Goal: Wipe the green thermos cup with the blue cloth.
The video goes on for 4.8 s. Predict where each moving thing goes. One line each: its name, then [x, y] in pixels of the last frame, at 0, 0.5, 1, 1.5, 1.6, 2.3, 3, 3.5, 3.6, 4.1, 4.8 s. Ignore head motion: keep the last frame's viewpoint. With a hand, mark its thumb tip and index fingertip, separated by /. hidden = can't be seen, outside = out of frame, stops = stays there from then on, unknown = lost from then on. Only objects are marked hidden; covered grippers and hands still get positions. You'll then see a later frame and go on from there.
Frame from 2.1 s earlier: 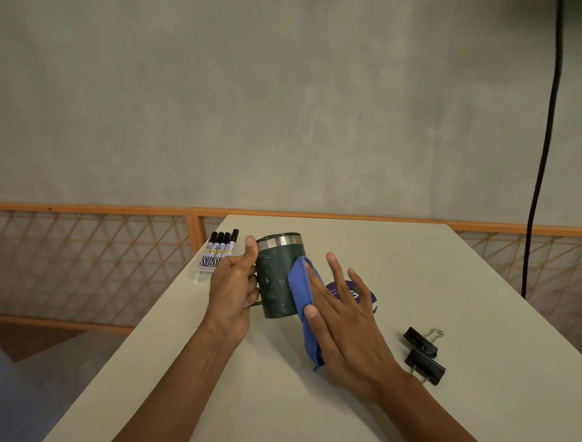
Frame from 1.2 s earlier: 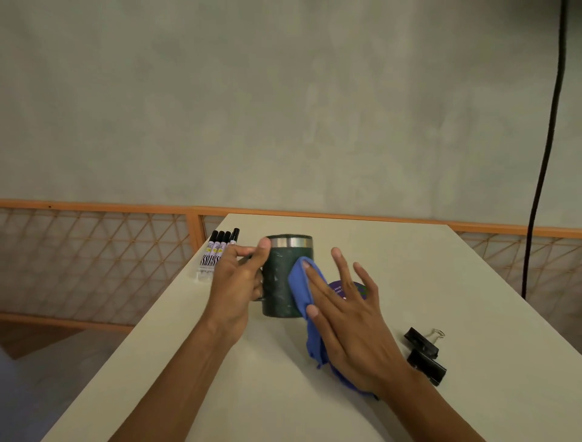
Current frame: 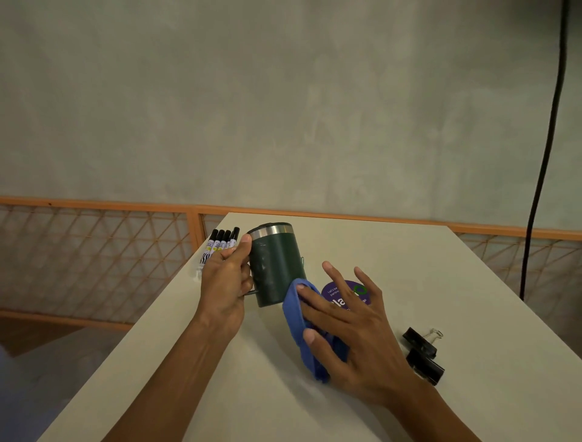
green thermos cup: [276, 264] [302, 271] [317, 260] [296, 270] [290, 268] [283, 270] [292, 283] [286, 293] [289, 293] [289, 292] [281, 275]
blue cloth: [307, 328] [327, 352] [327, 352] [327, 352] [327, 352] [342, 346] [330, 324] [312, 302] [316, 305] [321, 300] [297, 308]
left hand: [248, 239]/[253, 246] [269, 242]/[276, 251] [273, 239]/[293, 247] [276, 265]/[294, 255] [270, 256]/[287, 249] [260, 259]/[281, 253] [277, 262]/[294, 261] [286, 267]/[304, 266] [288, 272]/[304, 270] [284, 266]/[302, 269] [273, 250]/[295, 259]
right hand: [311, 323]/[295, 300] [318, 294]/[319, 282] [339, 284]/[328, 279] [327, 284]/[317, 283] [330, 287]/[326, 276] [346, 295]/[345, 305] [336, 288]/[325, 301] [322, 290]/[308, 283] [328, 290]/[310, 265] [324, 282]/[306, 273] [299, 310]/[285, 292]

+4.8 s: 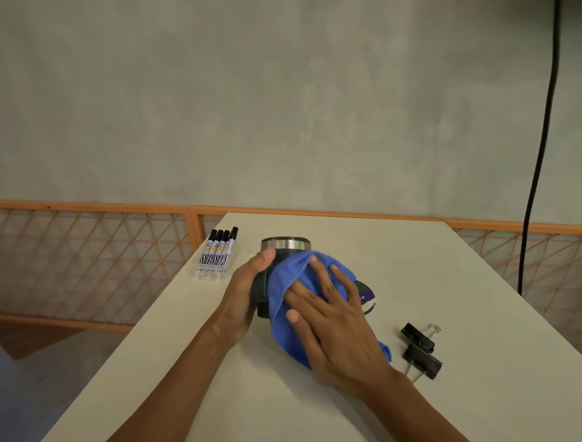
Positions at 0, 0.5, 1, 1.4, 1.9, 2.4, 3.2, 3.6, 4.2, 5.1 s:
green thermos cup: [280, 273] [269, 263] [279, 271] [281, 262] [288, 266] [288, 278] [288, 277] [285, 269] [292, 269] [291, 284]
blue cloth: [296, 305] [293, 309] [295, 299] [298, 311] [306, 316] [322, 334] [323, 333] [325, 336] [323, 331] [330, 336]
left hand: [272, 248]/[294, 257] [250, 237]/[274, 240] [272, 247]/[290, 251] [273, 242]/[281, 251] [285, 247]/[282, 254] [264, 242]/[280, 255] [280, 257]/[280, 250] [283, 254]/[270, 240] [306, 278]/[282, 241] [298, 298]/[290, 256]
right hand: [298, 307]/[284, 290] [301, 322]/[291, 319] [303, 296]/[288, 280] [297, 297]/[291, 294] [289, 301]/[294, 283] [317, 295]/[316, 283] [312, 286]/[322, 277] [313, 288]/[325, 279] [323, 276]/[330, 278] [320, 277]/[323, 278]

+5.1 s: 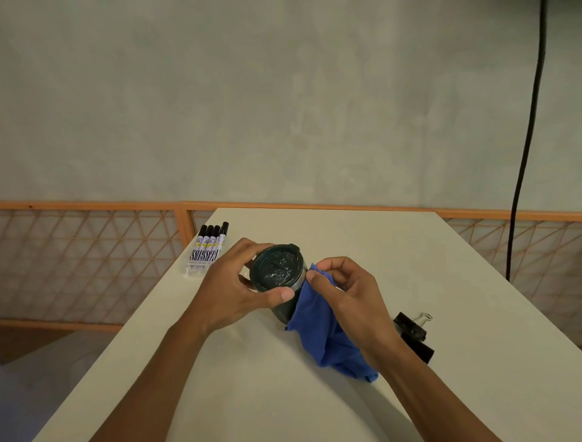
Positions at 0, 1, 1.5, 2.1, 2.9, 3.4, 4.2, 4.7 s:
green thermos cup: [282, 278] [284, 254] [283, 247] [292, 249] [289, 245] [295, 248] [292, 254] [296, 254]
blue cloth: [323, 328] [307, 298] [298, 297] [298, 296] [296, 300] [308, 283] [310, 294] [319, 300]
left hand: [289, 291]/[281, 249] [259, 247]/[253, 236] [257, 246]/[252, 231] [268, 249]/[264, 236] [263, 246]/[257, 232] [257, 244]/[264, 239] [286, 252]/[265, 238] [264, 243]/[266, 246]
right hand: [311, 270]/[314, 271] [314, 282]/[308, 269] [302, 282]/[309, 256] [301, 287]/[299, 271] [313, 281]/[301, 260] [288, 287]/[308, 249] [304, 296]/[320, 255] [334, 272]/[338, 247]

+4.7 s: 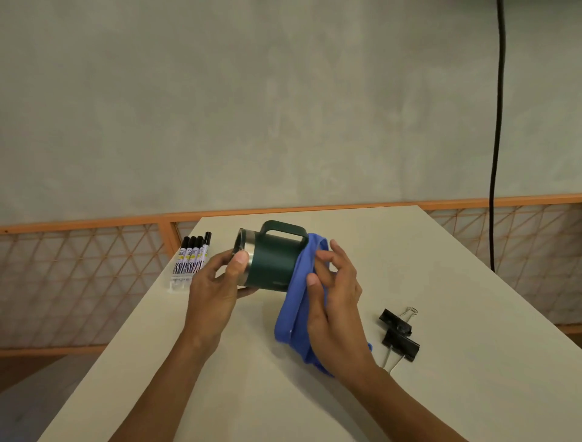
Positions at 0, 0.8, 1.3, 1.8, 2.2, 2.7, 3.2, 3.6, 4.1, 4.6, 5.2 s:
green thermos cup: [272, 262] [257, 273] [246, 295] [237, 297] [237, 297] [237, 297] [241, 297] [243, 277] [242, 280] [246, 276] [247, 270]
blue cloth: [300, 305] [310, 325] [314, 323] [322, 320] [326, 315] [325, 306] [316, 315] [287, 291] [282, 289] [294, 306] [296, 302]
left hand: [241, 252]/[246, 254] [252, 266]/[242, 247] [268, 291]/[249, 259] [290, 276]/[277, 235] [325, 296]/[303, 303] [275, 272]/[269, 239] [261, 299]/[238, 264] [277, 300]/[253, 252] [274, 293]/[255, 252] [278, 302]/[253, 246] [264, 299]/[249, 240]
right hand: [313, 276]/[316, 250] [317, 277]/[308, 241] [322, 267]/[326, 243] [341, 257]/[332, 241] [362, 240]/[358, 223] [361, 245]/[352, 227] [340, 260]/[331, 250] [277, 309]/[276, 278] [279, 302]/[278, 264] [280, 309]/[305, 256] [281, 308]/[301, 268]

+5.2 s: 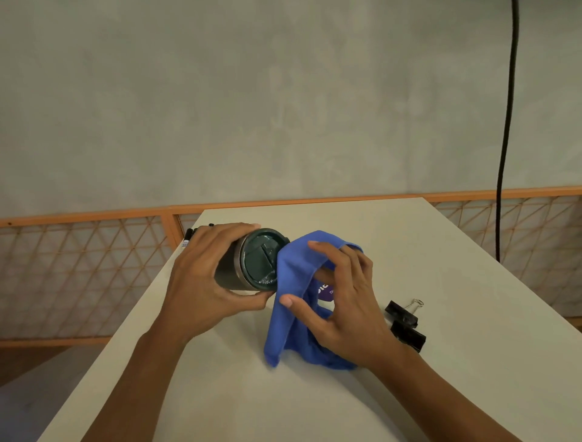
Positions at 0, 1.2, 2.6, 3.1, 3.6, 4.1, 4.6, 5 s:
green thermos cup: [252, 261] [251, 273] [261, 279] [255, 273] [255, 272] [256, 270] [259, 271] [257, 267]
blue cloth: [302, 293] [285, 309] [299, 315] [293, 315] [283, 318] [302, 306] stops
left hand: [269, 290]/[254, 231] [261, 309]/[263, 245] [272, 309]/[274, 249] [265, 304]/[264, 244] [273, 304]/[265, 245] [270, 305]/[264, 241] [276, 306]/[269, 243] [274, 299]/[264, 239]
right hand: [287, 299]/[307, 259] [289, 302]/[291, 280] [305, 287]/[301, 275] [301, 288]/[298, 273] [293, 291]/[290, 278] [313, 278]/[312, 257] [312, 277]/[311, 253] [314, 276]/[313, 260]

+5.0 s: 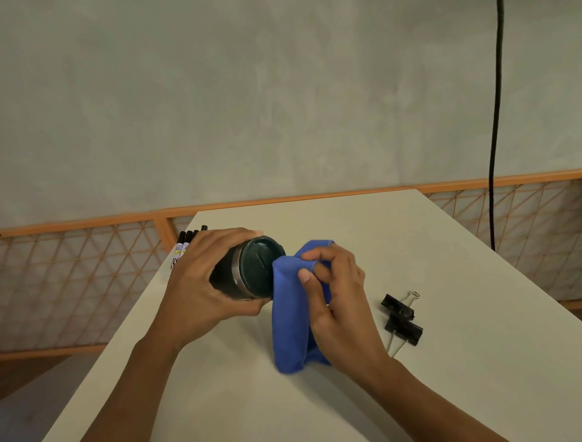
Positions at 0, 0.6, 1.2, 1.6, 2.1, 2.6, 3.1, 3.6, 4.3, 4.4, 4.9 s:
green thermos cup: [247, 268] [247, 265] [249, 268] [257, 271] [258, 273] [268, 287] [261, 292] stops
blue cloth: [294, 306] [288, 310] [282, 309] [287, 312] [313, 316] [315, 338] [300, 315] [296, 309] [303, 312] [305, 315] [301, 300]
left hand: [268, 299]/[255, 239] [265, 292]/[252, 236] [277, 298]/[260, 240] [281, 301]/[268, 246] [269, 311]/[250, 239] [274, 316]/[271, 253] [267, 324]/[268, 261] [270, 324]/[273, 261] [272, 324]/[274, 261] [269, 323]/[272, 260] [271, 325]/[275, 263]
right hand: [307, 274]/[305, 258] [295, 278]/[295, 266] [290, 287]/[288, 271] [292, 282]/[287, 270] [306, 267]/[320, 244] [301, 281]/[298, 277] [292, 295]/[280, 269] [302, 290]/[290, 262] [324, 288]/[307, 266] [324, 283]/[308, 267] [305, 284]/[299, 255]

